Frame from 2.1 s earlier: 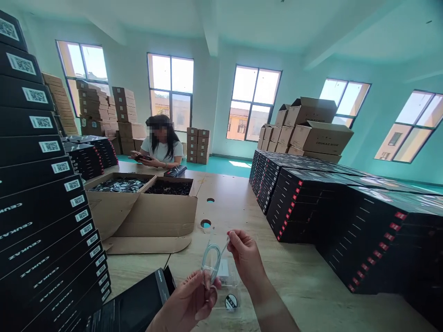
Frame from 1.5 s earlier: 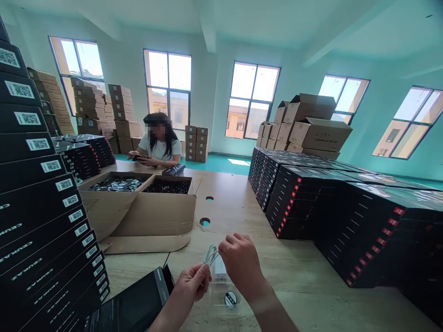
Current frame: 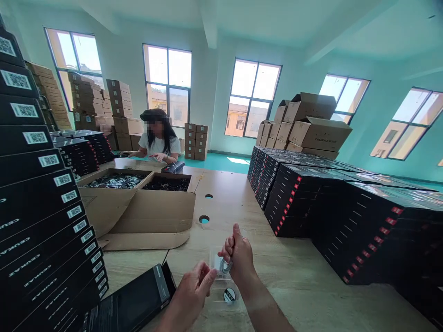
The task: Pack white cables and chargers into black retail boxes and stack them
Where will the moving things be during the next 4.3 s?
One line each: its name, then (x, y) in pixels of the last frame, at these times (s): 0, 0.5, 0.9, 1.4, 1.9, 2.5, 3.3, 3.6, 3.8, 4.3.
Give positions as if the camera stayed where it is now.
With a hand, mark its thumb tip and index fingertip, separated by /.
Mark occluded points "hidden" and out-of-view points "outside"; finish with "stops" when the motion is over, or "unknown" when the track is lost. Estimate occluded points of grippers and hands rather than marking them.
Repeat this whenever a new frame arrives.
coiled white cable: (225, 265) (236, 244) (217, 257) (209, 265) (207, 264) (203, 267) (198, 263) (202, 267) (204, 276) (204, 279)
clear plastic tray with white charger: (224, 280) (222, 267) (205, 245) (197, 250) (194, 250) (194, 250) (183, 249) (191, 254) (198, 257) (197, 263)
left hand: (219, 268)/(213, 283) (207, 271)/(203, 270) (205, 262)/(202, 244) (198, 256)/(197, 240) (200, 258)/(200, 249) (197, 261)/(199, 244) (190, 261)/(189, 239) (197, 258)/(196, 240) (202, 262)/(199, 238) (204, 269)/(202, 239)
right hand: (235, 222)/(231, 246) (241, 228)/(238, 224) (224, 237)/(215, 230) (216, 245)/(210, 231) (210, 259)/(205, 242) (206, 251)/(202, 241) (213, 242)/(212, 245) (209, 242)/(215, 239) (208, 246)/(207, 242) (211, 247)/(205, 238)

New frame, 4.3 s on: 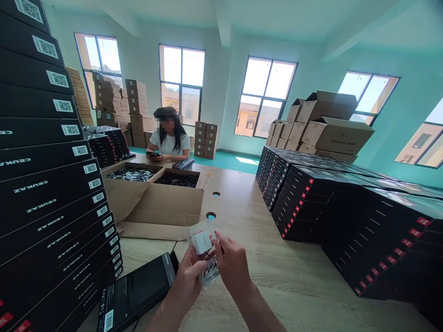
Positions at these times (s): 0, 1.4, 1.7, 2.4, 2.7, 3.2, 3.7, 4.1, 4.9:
coiled white cable: (210, 270) (204, 270) (209, 273) (202, 270) (201, 272) (204, 274) (202, 267) (203, 269) (215, 245)
clear plastic tray with white charger: (206, 252) (201, 252) (206, 254) (198, 252) (198, 254) (200, 255) (197, 250) (199, 251) (223, 234)
black retail box: (138, 290) (138, 290) (138, 290) (138, 290) (138, 290) (138, 290) (138, 290) (138, 290) (171, 271)
right hand: (217, 241)/(212, 232) (212, 245)/(209, 232) (216, 248)/(209, 238) (211, 264)/(204, 234) (213, 264)/(203, 234) (215, 252)/(205, 234) (213, 254)/(213, 228) (212, 261)/(203, 239) (241, 222)/(239, 216)

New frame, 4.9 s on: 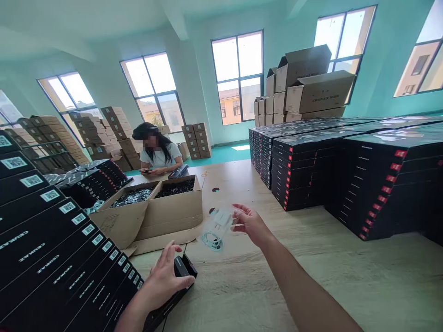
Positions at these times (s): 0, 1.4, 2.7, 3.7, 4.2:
coiled white cable: (213, 241) (197, 226) hidden hidden hidden
clear plastic tray with white charger: (217, 229) (206, 216) (221, 233) (212, 268) (213, 274)
black retail box: (180, 275) (179, 261) (204, 254) (213, 271) (213, 276)
left hand: (188, 277)/(183, 255) (188, 263)/(183, 227) (211, 268)/(199, 225) (192, 264)/(190, 256) (190, 263)/(195, 261)
right hand: (230, 212)/(230, 208) (223, 215)/(223, 201) (225, 253)/(214, 240) (216, 244)/(217, 245) (212, 251)/(209, 252)

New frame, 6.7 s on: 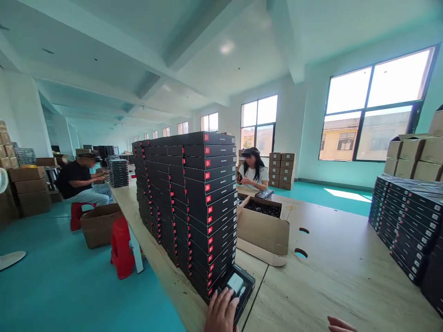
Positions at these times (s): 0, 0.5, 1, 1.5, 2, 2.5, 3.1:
clear plastic tray with white charger: (235, 283) (241, 280) (247, 275) (254, 270) stops
black retail box: (234, 290) (241, 285) (249, 280) (259, 273) stops
black retail box: hidden hidden hidden (329, 322) (321, 294) (312, 304) (314, 304)

